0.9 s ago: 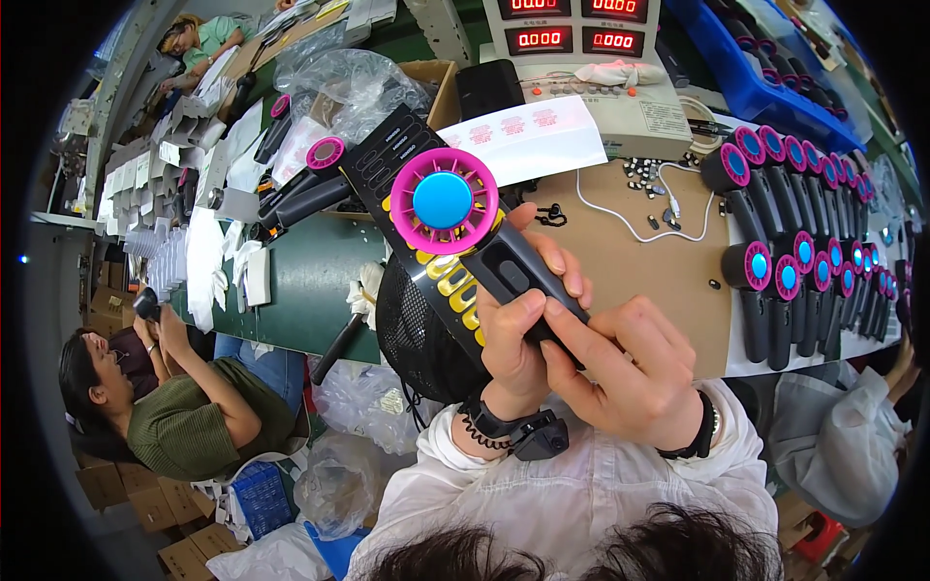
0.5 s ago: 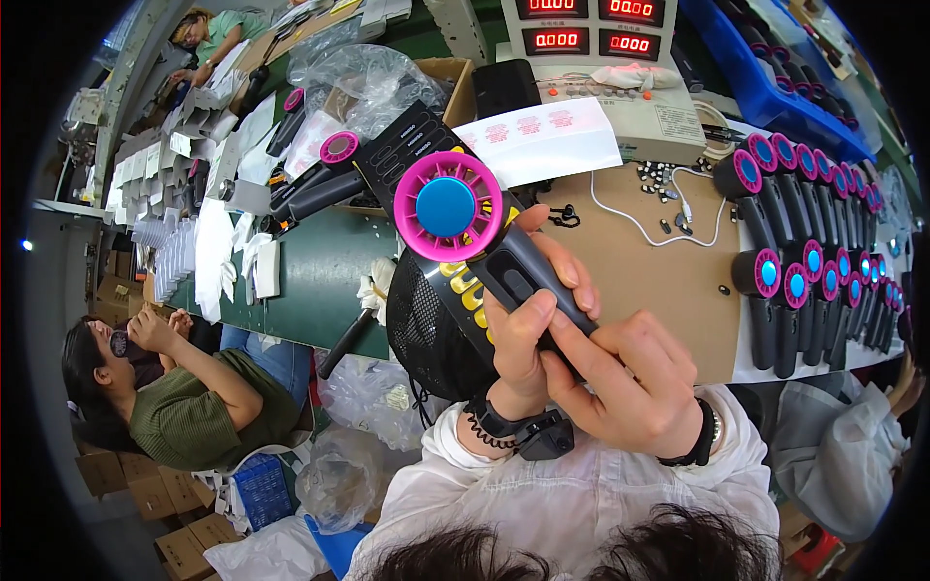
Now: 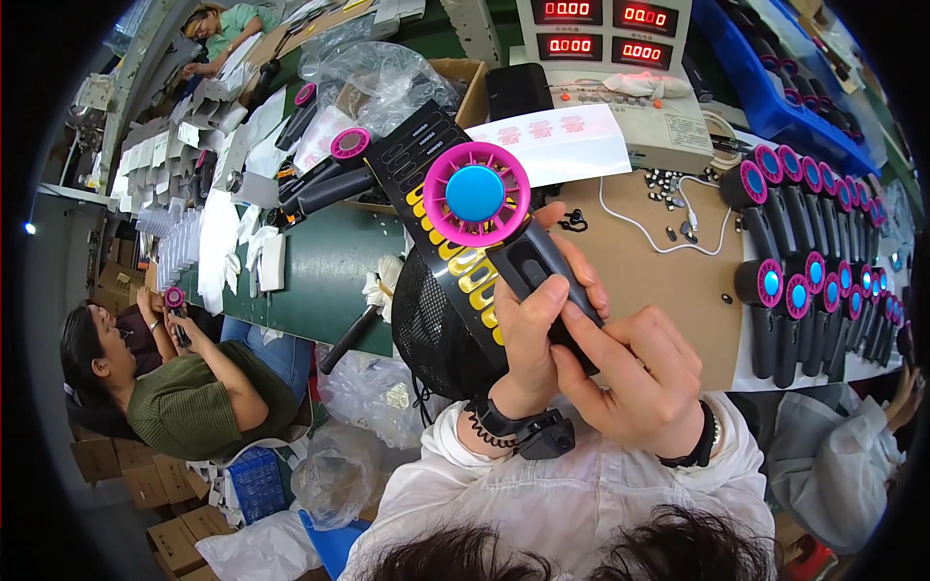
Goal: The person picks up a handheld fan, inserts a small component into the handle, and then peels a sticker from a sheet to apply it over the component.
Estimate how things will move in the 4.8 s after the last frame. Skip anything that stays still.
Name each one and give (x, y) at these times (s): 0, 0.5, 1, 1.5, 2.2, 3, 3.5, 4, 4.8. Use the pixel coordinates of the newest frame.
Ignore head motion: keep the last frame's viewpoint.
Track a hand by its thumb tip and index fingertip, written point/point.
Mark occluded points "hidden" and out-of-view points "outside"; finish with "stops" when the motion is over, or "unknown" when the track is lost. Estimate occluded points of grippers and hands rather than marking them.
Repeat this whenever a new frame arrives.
black handheld fan with pink and blue head: (516, 250) (518, 246) (516, 246) (539, 215) (557, 201) (544, 220) (536, 238) (518, 249) (512, 255)
left hand: (557, 281)/(549, 206) (553, 272)/(550, 205) (548, 270)/(549, 206) (481, 222)/(565, 179) (497, 203)/(586, 169) (510, 216)/(594, 179) (521, 246)/(587, 199) (496, 280)/(570, 201) (464, 286)/(566, 219)
right hand: (568, 344)/(569, 315) (571, 342)/(574, 310) (565, 345)/(571, 312) (581, 325)/(591, 285) (597, 335)/(632, 297) (554, 375)/(571, 361) (555, 388)/(558, 382) (553, 383)/(544, 380) (548, 385)/(539, 382)

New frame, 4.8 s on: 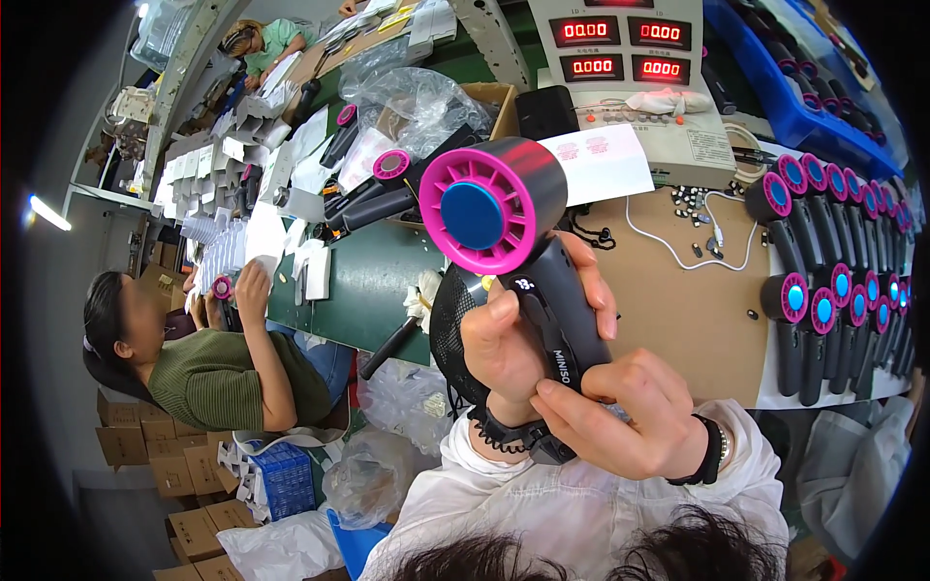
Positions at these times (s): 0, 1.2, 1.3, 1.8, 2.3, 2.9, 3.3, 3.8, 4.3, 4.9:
black handheld fan with pink and blue head: (529, 273) (549, 288) (549, 289) (566, 266) (564, 264) (555, 251) (563, 246) (555, 236) (567, 248) (585, 255)
left hand: (481, 300)/(577, 241) (538, 322)/(581, 242) (538, 322)/(580, 241) (482, 280)/(586, 233) (510, 283)/(571, 231) (498, 248)/(604, 225) (505, 243)/(609, 224) (509, 252)/(587, 206) (550, 267)/(567, 229) (571, 266)/(593, 251)
right hand: (564, 393)/(551, 388) (591, 389)/(576, 387) (592, 389)/(578, 386) (580, 392)/(588, 376) (588, 389)/(597, 364) (564, 387)/(570, 364) (558, 390)/(571, 373) (602, 370)/(614, 339) (620, 321)/(622, 281) (626, 324)/(628, 294)

